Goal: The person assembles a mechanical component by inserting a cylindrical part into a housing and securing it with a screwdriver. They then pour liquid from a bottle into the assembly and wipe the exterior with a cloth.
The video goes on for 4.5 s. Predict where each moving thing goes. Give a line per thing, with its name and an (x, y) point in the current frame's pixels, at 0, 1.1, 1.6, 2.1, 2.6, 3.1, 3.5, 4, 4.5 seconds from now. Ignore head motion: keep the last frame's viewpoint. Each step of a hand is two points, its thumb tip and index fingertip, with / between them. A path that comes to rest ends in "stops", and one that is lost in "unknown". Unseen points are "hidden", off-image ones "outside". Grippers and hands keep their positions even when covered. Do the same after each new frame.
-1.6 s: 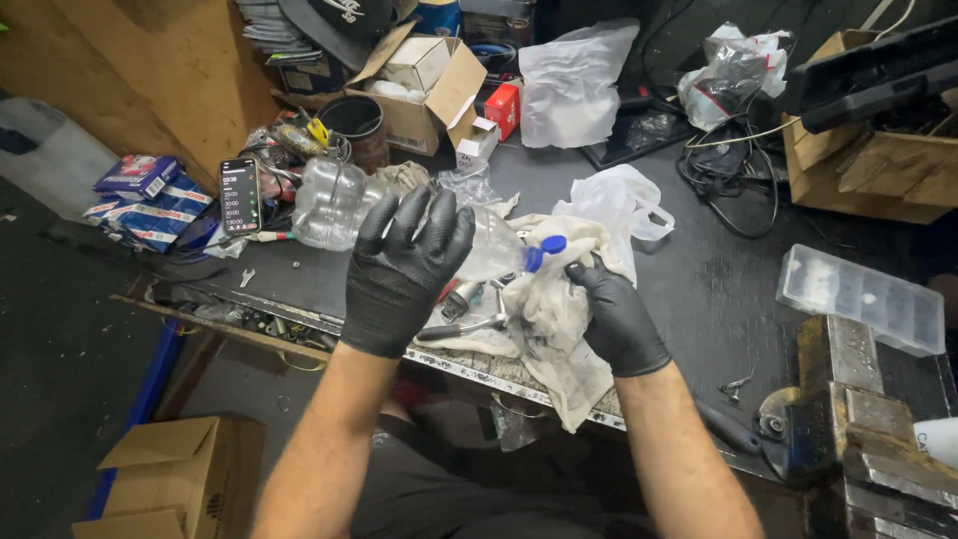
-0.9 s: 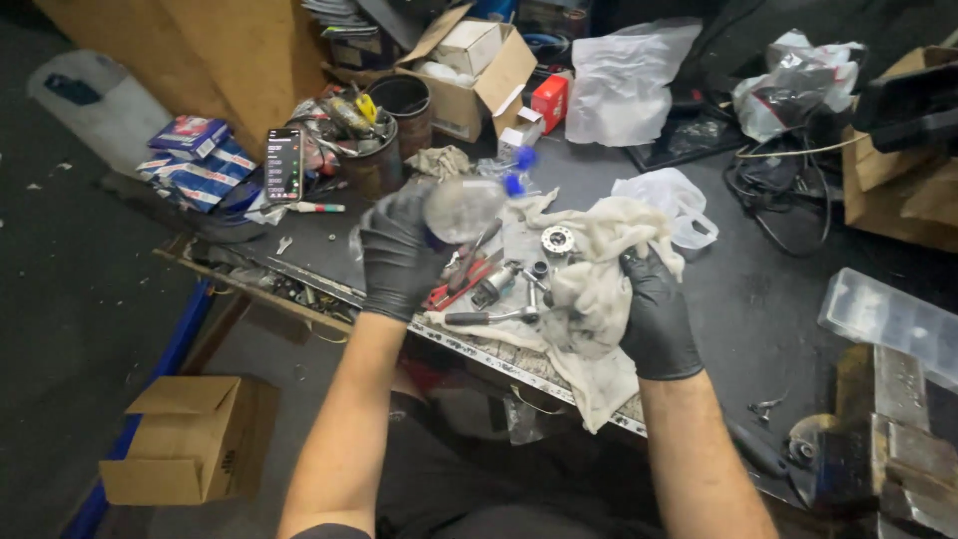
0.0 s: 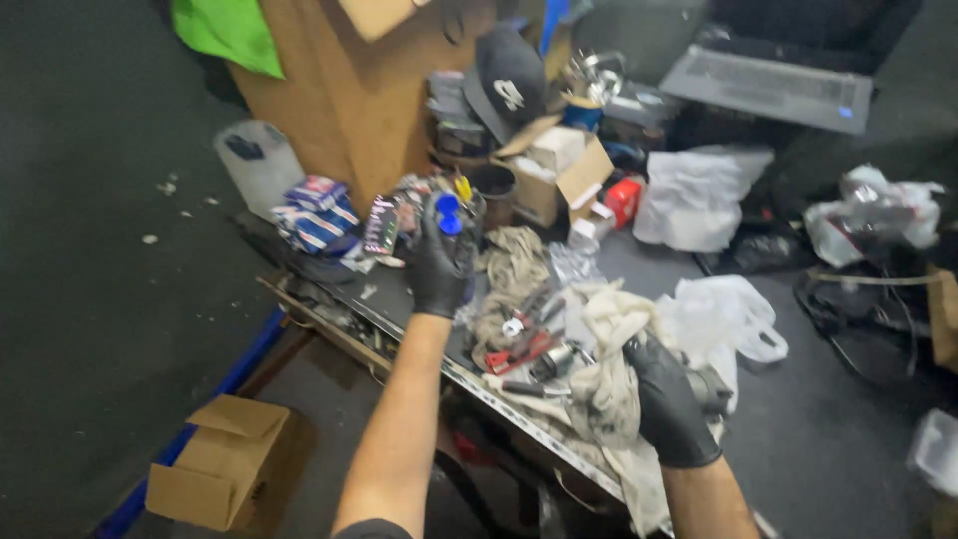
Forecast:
clear plastic bottle with blue cap: (455, 249) (463, 266) stops
small off-white rag: (611, 367) (548, 415) (511, 455) (520, 460) (605, 423) (630, 398) (608, 419) (605, 427) (638, 382)
metal starter motor: (704, 391) (704, 391) (704, 391) (661, 400) (666, 398) (683, 399) (681, 397) (673, 396) (668, 397)
left hand: (466, 227)/(434, 193) (552, 408)/(542, 388) (513, 428)/(499, 407) (512, 417)/(507, 407) (639, 384)/(643, 367) (634, 399)/(646, 380) (622, 375)/(627, 360) (628, 385)/(636, 375) (646, 387)/(652, 374)
right hand: (629, 329)/(606, 309) (541, 365)/(524, 363) (518, 447)/(517, 401) (642, 435)/(665, 372) (654, 436)/(654, 365) (653, 420)/(653, 364) (655, 430)/(651, 362) stops

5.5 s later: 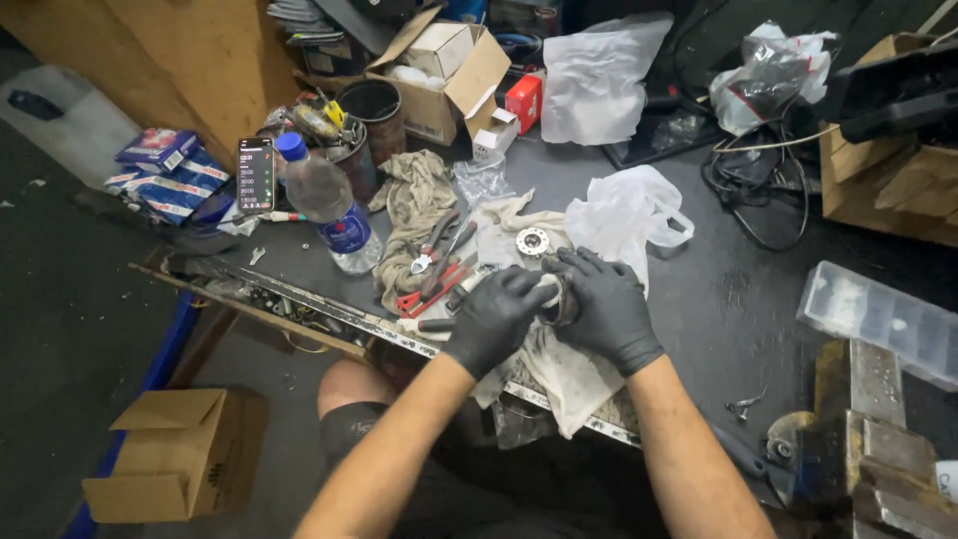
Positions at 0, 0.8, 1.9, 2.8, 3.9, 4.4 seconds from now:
small off-white rag: (542, 290) (544, 294) (531, 303) (548, 290) (511, 309) (519, 299)
left hand: (541, 308)/(553, 293) (535, 303)/(552, 290) (548, 340)/(561, 338) (548, 304)/(557, 291) (515, 323)/(513, 290) (524, 294)/(523, 266)
right hand: (558, 328)/(551, 268) (563, 330)/(552, 271) (562, 325)/(552, 271) (562, 332)/(551, 271) (554, 326)/(569, 263) (552, 321)/(570, 293)

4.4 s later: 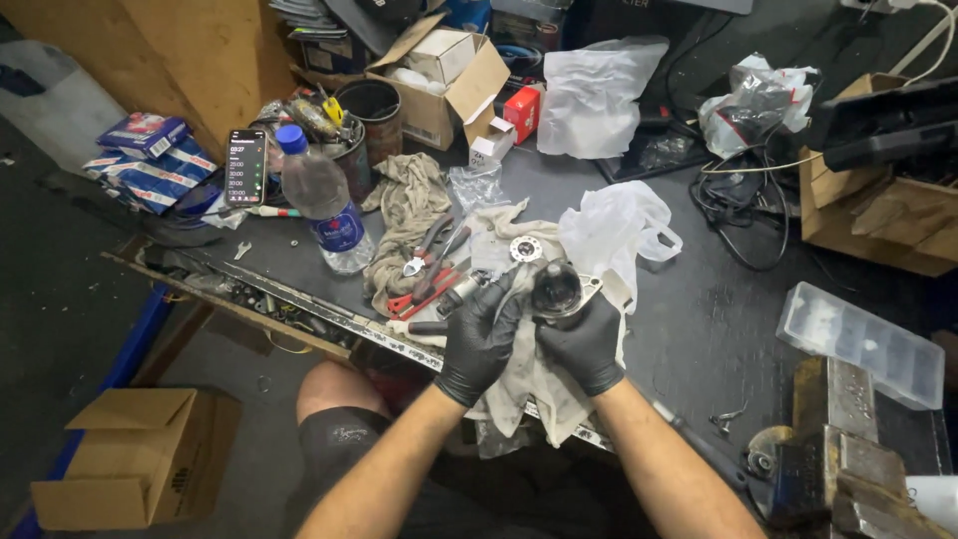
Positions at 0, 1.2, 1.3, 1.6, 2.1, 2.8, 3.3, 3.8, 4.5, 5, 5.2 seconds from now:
small off-white rag: (516, 299) (528, 306) (522, 308) (534, 304) (549, 311) (557, 311) (562, 311) (528, 300) (521, 308) (518, 333) (527, 289)
left hand: (522, 294)/(521, 267) (538, 332)/(548, 299) (530, 327)/(534, 305) (551, 336)/(549, 295) (555, 336)/(570, 311) (561, 326)/(569, 311) (570, 323)/(567, 318) (537, 316)/(540, 302) (538, 331)/(537, 300) (523, 348)/(533, 318) (536, 327)/(539, 278)
right hand: (544, 326)/(563, 298) (528, 322)/(557, 293) (536, 322)/(562, 294) (528, 322)/(559, 289) (542, 310)/(563, 292) (541, 308)/(562, 292) (537, 302)/(559, 283) (539, 320)/(563, 293) (529, 328)/(551, 263) (529, 313)/(547, 264) (515, 311)/(538, 271)

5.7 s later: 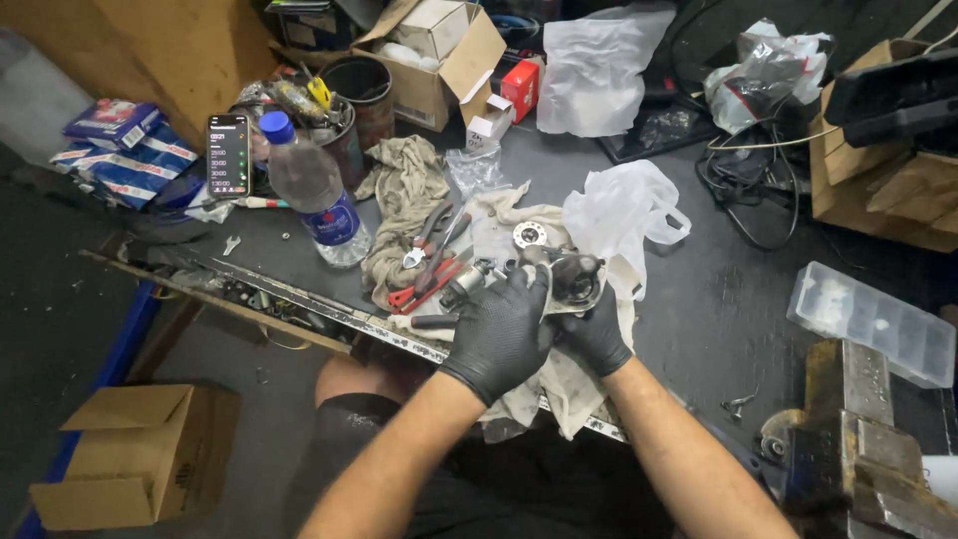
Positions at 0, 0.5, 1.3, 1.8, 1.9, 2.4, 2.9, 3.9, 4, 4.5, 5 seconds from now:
small off-white rag: (533, 281) (531, 278) (505, 301) (511, 308) (526, 311) (537, 291) (493, 370) (510, 311) (504, 308) (504, 338) (484, 342)
metal starter motor: (572, 281) (572, 285) (569, 303) (544, 278) (554, 280) (546, 319) stops
left hand: (551, 325)/(541, 270) (531, 340)/(545, 282) (544, 310)/(494, 261) (551, 318)/(488, 280) (567, 327)/(505, 282) (525, 314)/(556, 284) (546, 302)/(575, 259) (541, 279)/(537, 266) (532, 263)/(525, 249) (536, 285)/(534, 282) (525, 266)/(524, 265)
right hand: (535, 308)/(551, 274) (540, 314)/(558, 276) (554, 285)/(545, 265) (538, 280)/(538, 250) (546, 282)/(548, 246) (539, 300)/(559, 261) (520, 311)/(551, 263) (519, 322)/(545, 273) stops

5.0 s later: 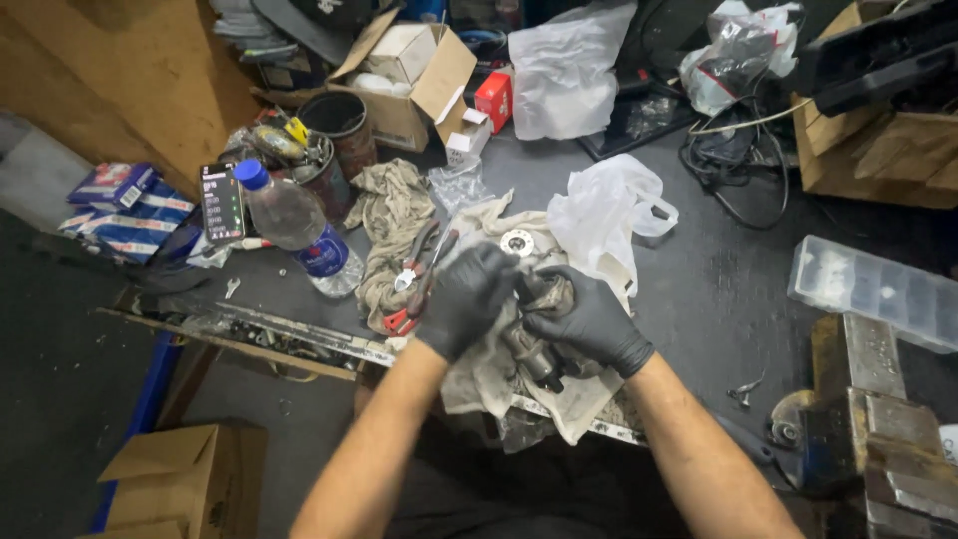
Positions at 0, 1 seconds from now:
small off-white rag: (482, 352) (505, 306)
left hand: (514, 273)/(514, 271) (512, 297)/(516, 278)

